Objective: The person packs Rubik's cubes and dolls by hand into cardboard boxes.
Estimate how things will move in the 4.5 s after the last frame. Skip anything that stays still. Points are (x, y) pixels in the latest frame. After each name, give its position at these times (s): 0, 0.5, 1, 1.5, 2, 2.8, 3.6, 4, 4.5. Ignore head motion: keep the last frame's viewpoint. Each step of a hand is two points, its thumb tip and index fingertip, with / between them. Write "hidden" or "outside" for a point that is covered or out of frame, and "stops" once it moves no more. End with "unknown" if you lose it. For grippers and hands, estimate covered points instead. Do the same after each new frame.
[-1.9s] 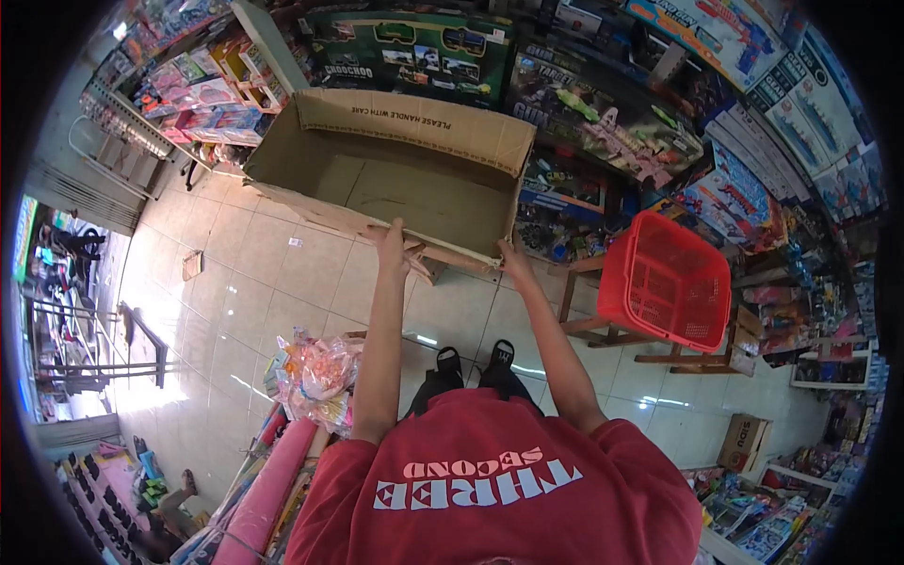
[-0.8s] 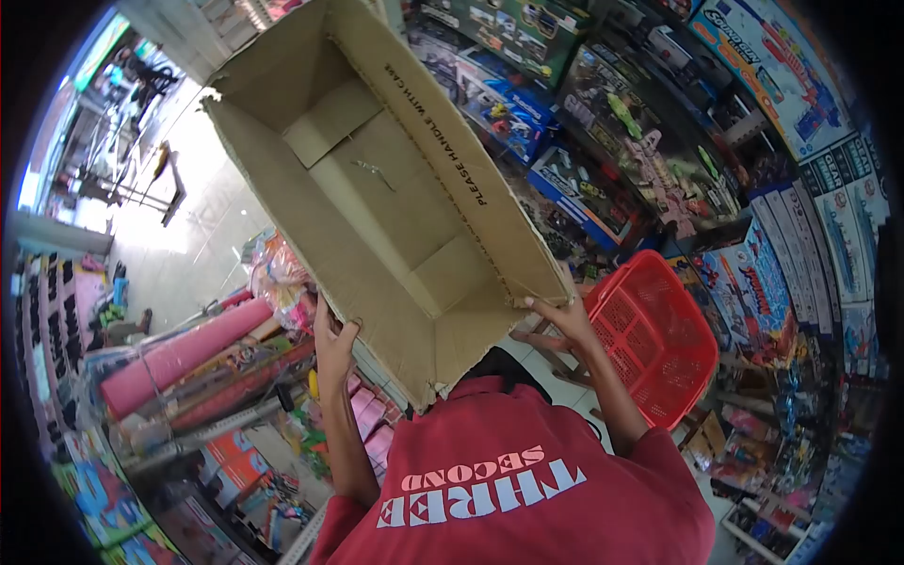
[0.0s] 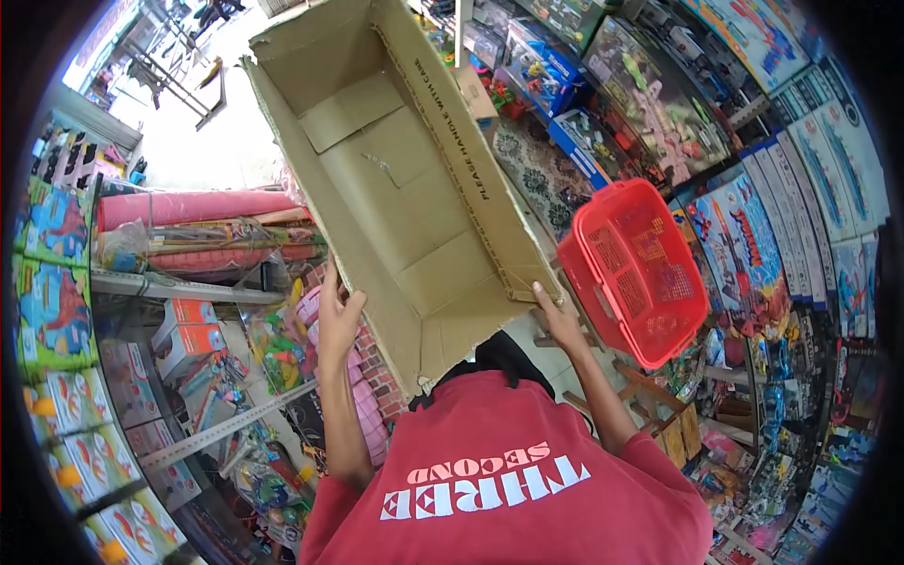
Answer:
large open cardboard box: (395, 198) (445, 279) (486, 379) (521, 476) (595, 509) (678, 494) (691, 473) (697, 469) (701, 466)
left hand: (362, 292)/(337, 246) (435, 407)/(407, 383) (487, 501)/(469, 485) outside outside (668, 563)/(664, 558) (696, 540)/(693, 533) (700, 537)/(697, 530) (697, 538)/(691, 526)
right hand: (536, 288)/(532, 273) (586, 383)/(578, 366) (617, 460)/(607, 446) (629, 529)/(623, 517) (675, 542)/(669, 534) (722, 537)/(719, 527) (739, 508)/(739, 498) stops

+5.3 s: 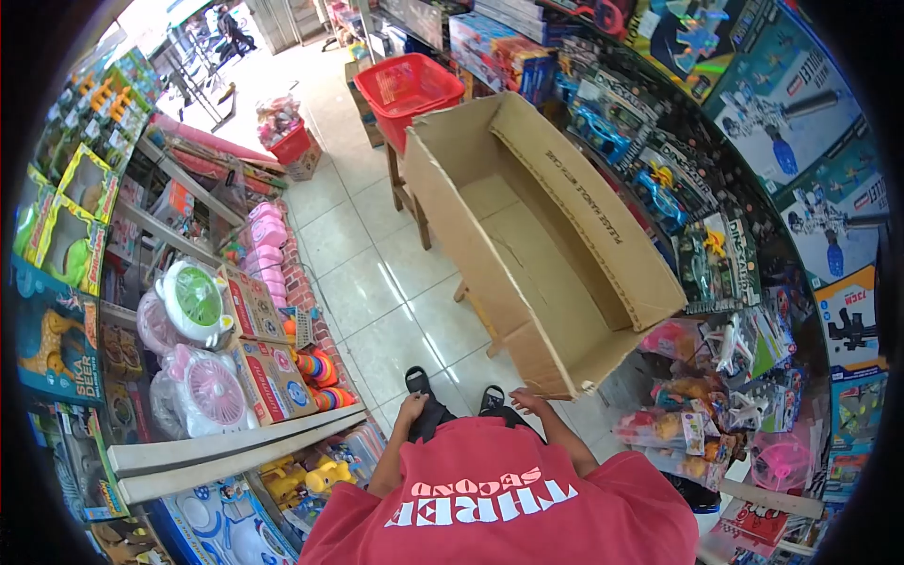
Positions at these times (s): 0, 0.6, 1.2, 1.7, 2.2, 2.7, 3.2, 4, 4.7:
empty red plastic basket: (408, 93) (408, 93) (408, 93) (408, 93) (408, 93) (388, 88) (344, 75) (349, 52) (356, 54)
left hand: (427, 393)/(423, 398) (352, 370)/(353, 377) (337, 291)/(338, 300) (346, 206)/(348, 212) (351, 83)/(357, 89) (339, 85)/(342, 82) (297, 83)/(299, 82) (315, 60)/(313, 60) (316, 72)/(321, 82)
right hand: (506, 395)/(509, 396) (434, 339)/(438, 341) (399, 261)/(404, 266) (395, 202)/(397, 209) (412, 121)/(417, 129) (397, 103)/(401, 107) (369, 76)/(372, 76) (372, 41)/(381, 39) (379, 67)/(385, 72)

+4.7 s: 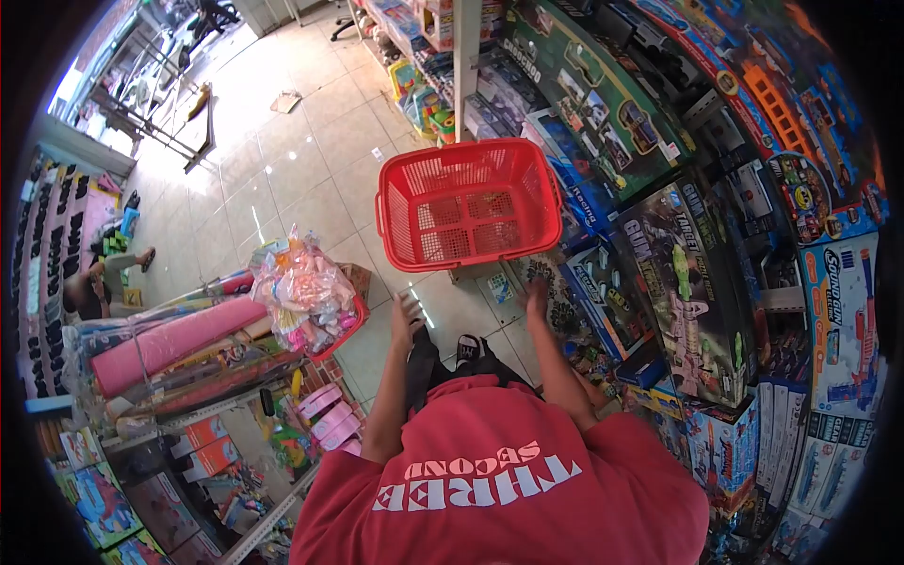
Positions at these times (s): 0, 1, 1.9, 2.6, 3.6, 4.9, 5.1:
red plastic basket of bagged dolls: (311, 297) (311, 297) (308, 300) (314, 339) (512, 509) outside outside
bagged baby doll with pink pacifier: hidden (305, 292) (312, 289) (321, 352) (525, 491) (634, 541) (625, 551)
bagged doll in gold dress: hidden (288, 321) (295, 319) (300, 374) (468, 482) (607, 506) (607, 506)
bagged orange-haired doll in red floral dress: hidden hidden (301, 261) (328, 312) (579, 503) hidden hidden
left hand: (402, 296)/(408, 297) (327, 400)/(332, 401) (263, 312)/(276, 309) (276, 352)/(285, 344) (467, 442)/(479, 430) (609, 488)/(618, 467) (609, 511)/(622, 492)
right hand: (533, 280)/(534, 277) (381, 351)/(390, 354) (313, 265)/(322, 266) (336, 335)/(348, 314) (550, 531)/(560, 506) outside/(646, 558) outside/(637, 559)

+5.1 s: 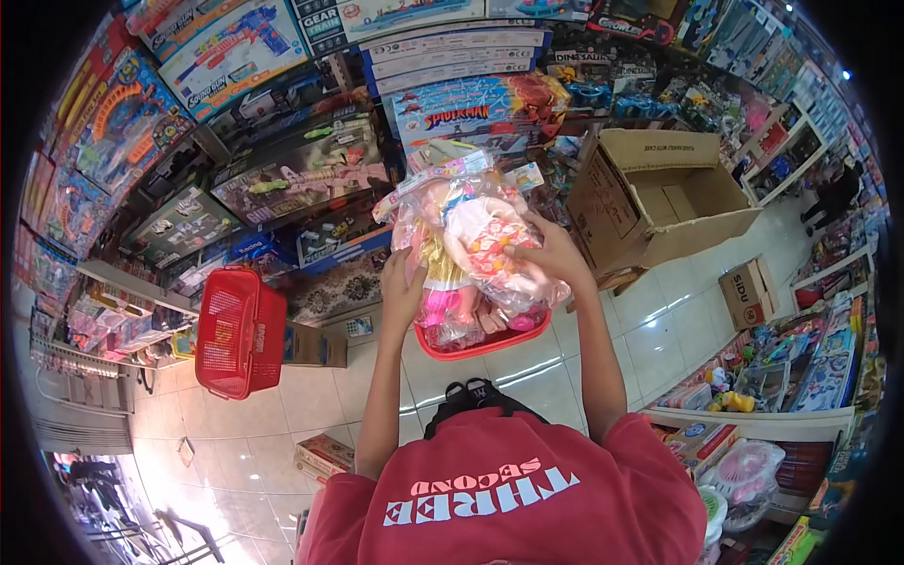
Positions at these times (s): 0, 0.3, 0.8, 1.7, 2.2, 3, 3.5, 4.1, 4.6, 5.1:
bagged baby doll with pink pacifier: (487, 240) (447, 268) (369, 294) (362, 304) (374, 310) (387, 307) (397, 297) (394, 301) (530, 283) (609, 257)
bagged doll in gold dress: (444, 264) (444, 264) (448, 239) (427, 279) (426, 289) (433, 290) (442, 281) (458, 282) (581, 268) (644, 251)
bagged orange-haired doll in red floral dress: hidden (508, 233) (508, 233) (508, 233) (508, 233) (498, 231) (492, 227) (551, 247) (696, 259) (740, 236)
left hand: (421, 265)/(410, 249) (389, 265)/(404, 249) (342, 284)/(342, 264) (329, 303)/(350, 281) (341, 310)/(371, 284) (363, 298)/(386, 284) (380, 279)/(397, 273) (396, 288)/(414, 281) (529, 265)/(542, 262) (607, 236)/(613, 235)
right hand: (510, 250)/(520, 219) (478, 284)/(480, 250) (445, 257)/(457, 221) (439, 244)/(435, 215) (436, 238)/(432, 215) (506, 230)/(535, 211) (504, 231)/(515, 215) (593, 283)/(595, 264) (713, 307)/(703, 253) (743, 267)/(726, 239)

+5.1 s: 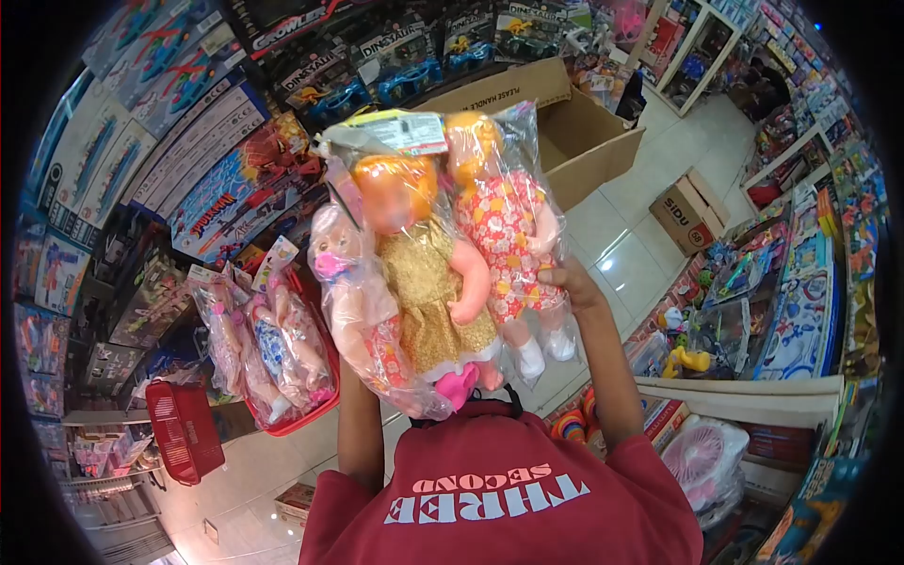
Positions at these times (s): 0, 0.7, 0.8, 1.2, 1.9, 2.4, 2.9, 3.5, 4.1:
bagged baby doll with pink pacifier: (362, 311) (293, 321) (297, 328) (329, 288) (374, 256) (344, 271) (380, 218) (418, 162) (438, 201)
bagged doll in gold dress: (424, 275) (326, 256) (329, 264) (357, 232) (398, 193) (437, 184) (467, 212) (451, 191) (451, 191)
bagged orange-haired doll in red floral dress: (506, 233) (472, 162) (462, 182) (483, 232) (477, 237) stops
left hand: (347, 290)/(365, 279) (318, 277)/(328, 264) (320, 281)/(328, 268) (326, 249)/(331, 238) (354, 215)/(355, 204) (335, 229)/(325, 207) (355, 202)/(351, 196) (408, 151)/(397, 155) (449, 171)/(446, 184)
right hand: (539, 277)/(522, 227) (507, 158)/(469, 133) (498, 171)/(462, 157) (493, 228)/(461, 228) (430, 127)/(396, 138) (476, 156)/(447, 144) (491, 204)/(462, 190) (454, 95)/(441, 119) (490, 191)/(453, 162)

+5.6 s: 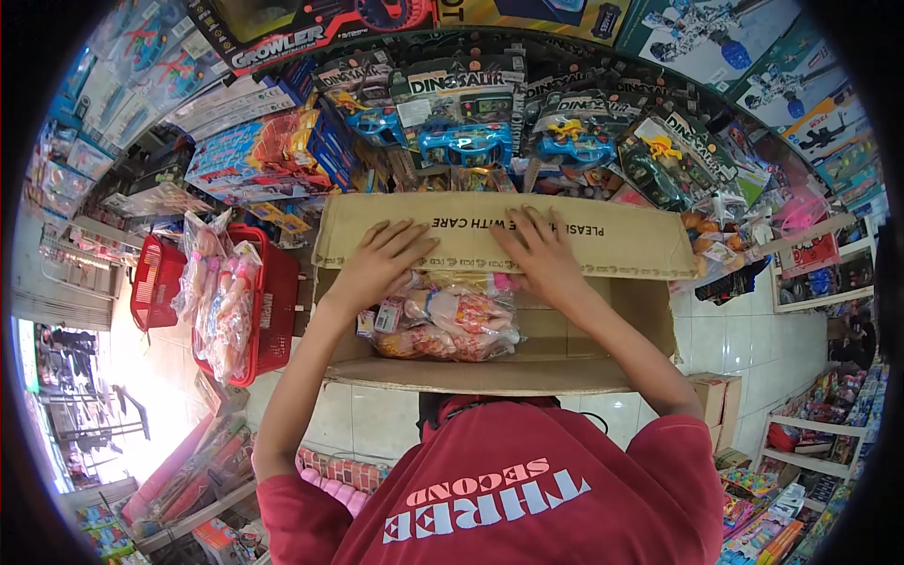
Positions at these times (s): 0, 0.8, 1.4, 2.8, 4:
large open cardboard box: (501, 297) (492, 272) (484, 275) stops
bagged pink-haired doll in white floral dress: (240, 304) (240, 304) (240, 304) (240, 304) (188, 323)
left hand: (408, 273)/(434, 241) (424, 263)/(412, 231) (372, 424)/(377, 415) (193, 366)/(194, 358) (166, 322)/(182, 304)
right hand: (519, 268)/(501, 228) (502, 240)/(501, 203) (338, 458)/(332, 436) (237, 313)/(251, 300) (176, 349)/(191, 311)

